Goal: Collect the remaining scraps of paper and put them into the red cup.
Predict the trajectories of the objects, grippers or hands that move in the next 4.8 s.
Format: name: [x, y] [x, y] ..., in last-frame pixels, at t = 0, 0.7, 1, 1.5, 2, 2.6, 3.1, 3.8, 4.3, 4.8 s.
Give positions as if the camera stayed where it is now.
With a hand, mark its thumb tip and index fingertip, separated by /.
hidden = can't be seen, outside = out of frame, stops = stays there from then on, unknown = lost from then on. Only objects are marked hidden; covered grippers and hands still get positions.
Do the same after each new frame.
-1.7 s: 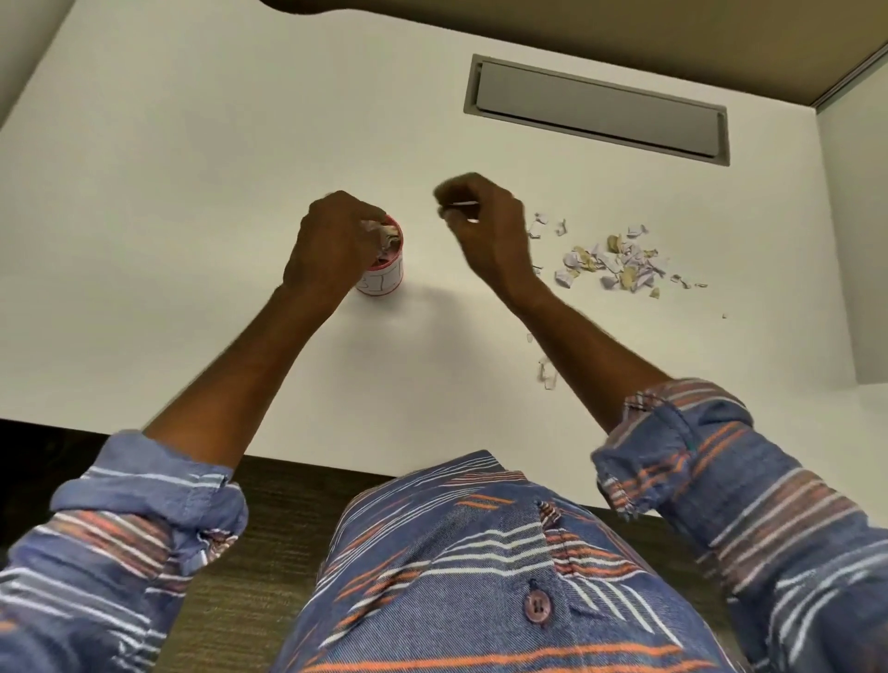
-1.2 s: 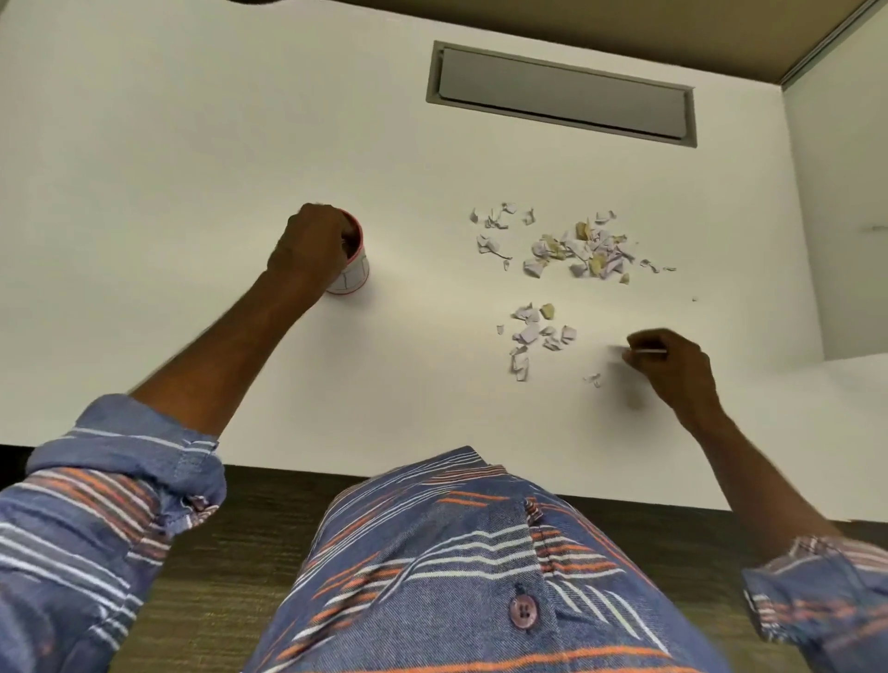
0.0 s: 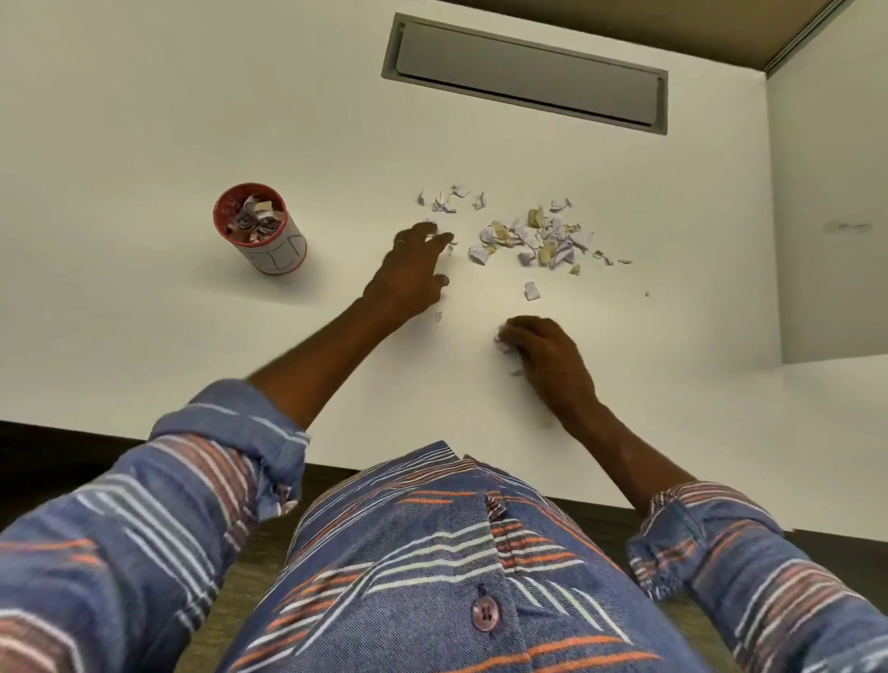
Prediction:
bunch of torn paper scraps: [530, 243] [524, 253] [530, 294] [525, 311] [530, 319] [510, 314] [411, 240] [265, 213] [253, 218] hidden
bunch of white paper scraps: [506, 341] [529, 312] [539, 318] [536, 322] [543, 336] [531, 332] [554, 325] [537, 320] [331, 230] [242, 199]
left hand: [446, 278]/[446, 233] [494, 295]/[490, 267] [514, 324]/[499, 286] [514, 331]/[518, 303] [520, 318]/[537, 302] [502, 312]/[511, 308] [410, 244]/[420, 234] [271, 210]/[269, 196] [209, 216]/[247, 186] [194, 201]/[205, 169]
right hand: [518, 347]/[508, 332] [540, 296]/[547, 264] [552, 323]/[556, 290] [549, 339]/[540, 323] [526, 381]/[561, 327] [545, 350]/[537, 327] [554, 325]/[552, 318] [534, 322]/[534, 310] [319, 234]/[320, 226] [229, 190]/[235, 185]

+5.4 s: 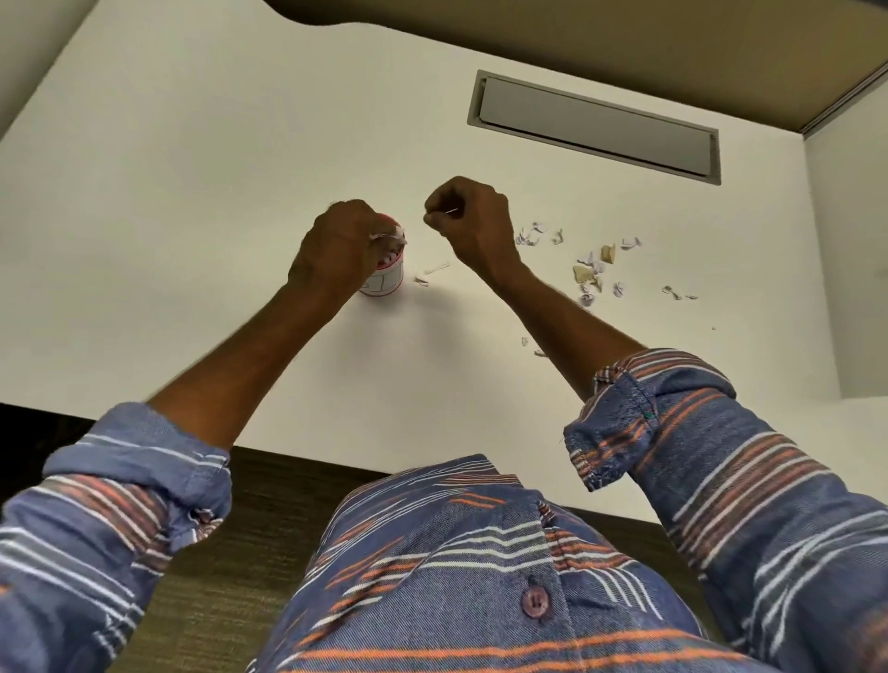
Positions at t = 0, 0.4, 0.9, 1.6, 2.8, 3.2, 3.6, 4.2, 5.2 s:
bunch of crumpled paper scraps: [536, 235] [536, 235] [536, 235] [536, 235] [536, 235] [536, 235] [536, 235] [536, 235] [558, 242]
bunch of white and tan paper scraps: [592, 273] [592, 273] [592, 273] [592, 273] [592, 273] [592, 273] [591, 275] [598, 360] [604, 357]
left hand: [394, 241]/[397, 231] [387, 248]/[392, 240] [387, 246]/[387, 244] [392, 225]/[384, 216] [381, 247]/[390, 256] [385, 252]/[382, 244] [451, 222]/[457, 218] [569, 340]/[535, 281] [564, 309]/[541, 223]
right hand: [433, 220]/[436, 214] [445, 278]/[445, 256] [453, 275]/[463, 275] [386, 229]/[371, 229] [494, 279]/[488, 275] [600, 324]/[615, 311] [583, 303]/[631, 272] [654, 378]/[688, 350] [598, 346]/[592, 314]

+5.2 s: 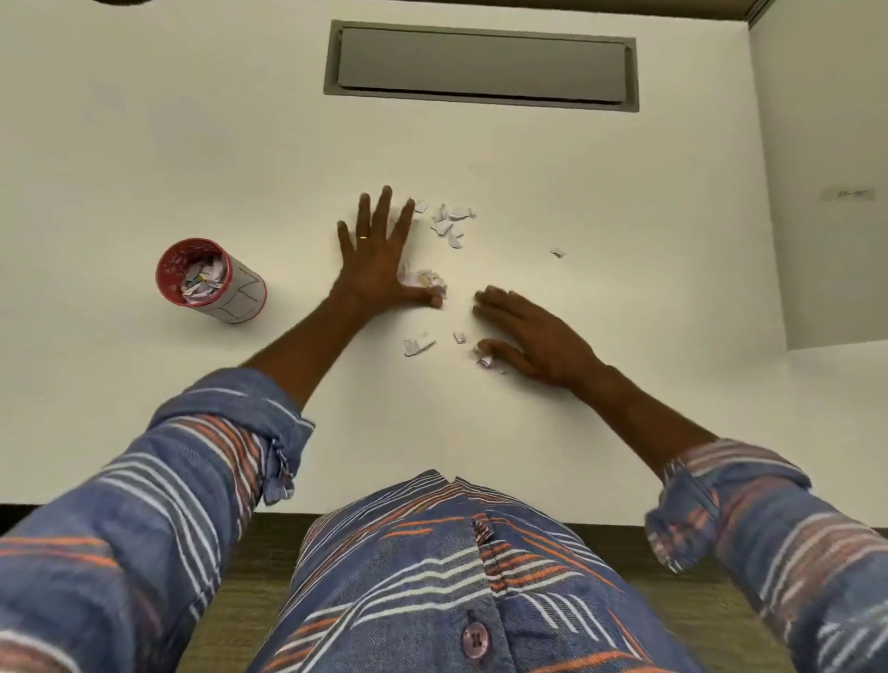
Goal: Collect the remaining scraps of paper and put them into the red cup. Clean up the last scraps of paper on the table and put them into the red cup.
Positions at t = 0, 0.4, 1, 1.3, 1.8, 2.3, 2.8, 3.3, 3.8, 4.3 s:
bunch of crumpled paper scraps: [437, 222] [453, 227] [420, 304] [409, 318] [405, 323] [222, 249] [197, 274] [168, 285] hidden hidden
bunch of white and tan paper scraps: [488, 354] [502, 351] [500, 378] [499, 391] [485, 385] [468, 379] [366, 322] [190, 252] [180, 270] hidden
left hand: [444, 303]/[407, 205] [464, 263]/[466, 217] [426, 321]/[430, 305] [403, 335]/[415, 319] [394, 326]/[402, 324] [210, 252]/[216, 244] [172, 264]/[188, 248] [124, 294]/[107, 243] [118, 262]/[136, 233] [202, 277]/[220, 270]
right hand: [486, 339]/[481, 301] [493, 395]/[529, 327] [487, 402]/[478, 362] [537, 417]/[494, 387] [493, 384]/[481, 373] [466, 363]/[457, 359] [360, 312]/[359, 301] [177, 234]/[172, 225] [197, 258]/[167, 245] [399, 311]/[442, 259]

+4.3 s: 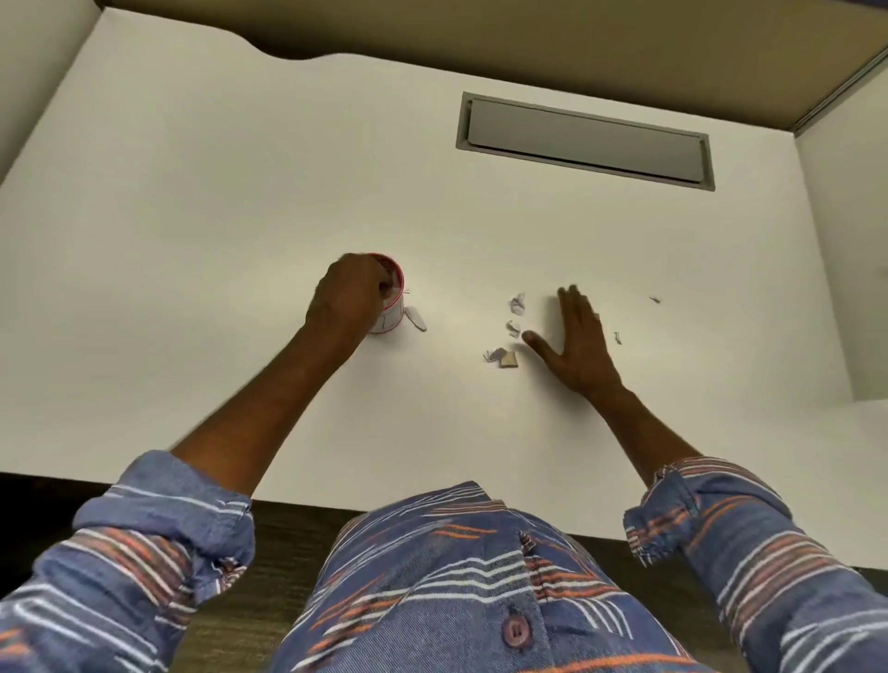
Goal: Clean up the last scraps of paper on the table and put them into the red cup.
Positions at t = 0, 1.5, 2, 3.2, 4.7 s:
small bunch of paper bits: [502, 357] [502, 357] [533, 379] [601, 357] [563, 364]
left hand: [382, 287]/[392, 282] [515, 411]/[497, 367] [499, 375]/[478, 315] [489, 397]/[492, 363] [379, 275]/[381, 240]
right hand: [530, 335]/[567, 294] [641, 335]/[670, 306] [547, 402]/[547, 352] [626, 384]/[608, 360] [568, 373]/[565, 361]

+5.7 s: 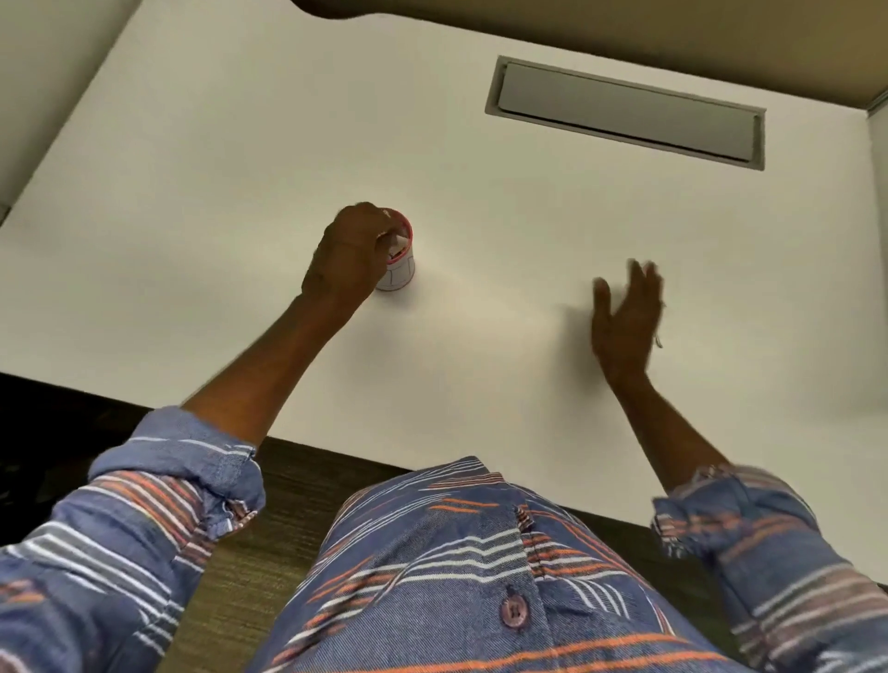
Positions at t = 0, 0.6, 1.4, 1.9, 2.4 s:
left hand: [386, 240]/[395, 230] [379, 232]/[392, 227] [377, 223]/[390, 218] [380, 222]/[394, 218] [365, 227]/[377, 222]
right hand: [602, 287]/[631, 274] [458, 255]/[469, 222] [553, 329]/[538, 310] [507, 279]/[494, 262] [495, 270]/[485, 271]

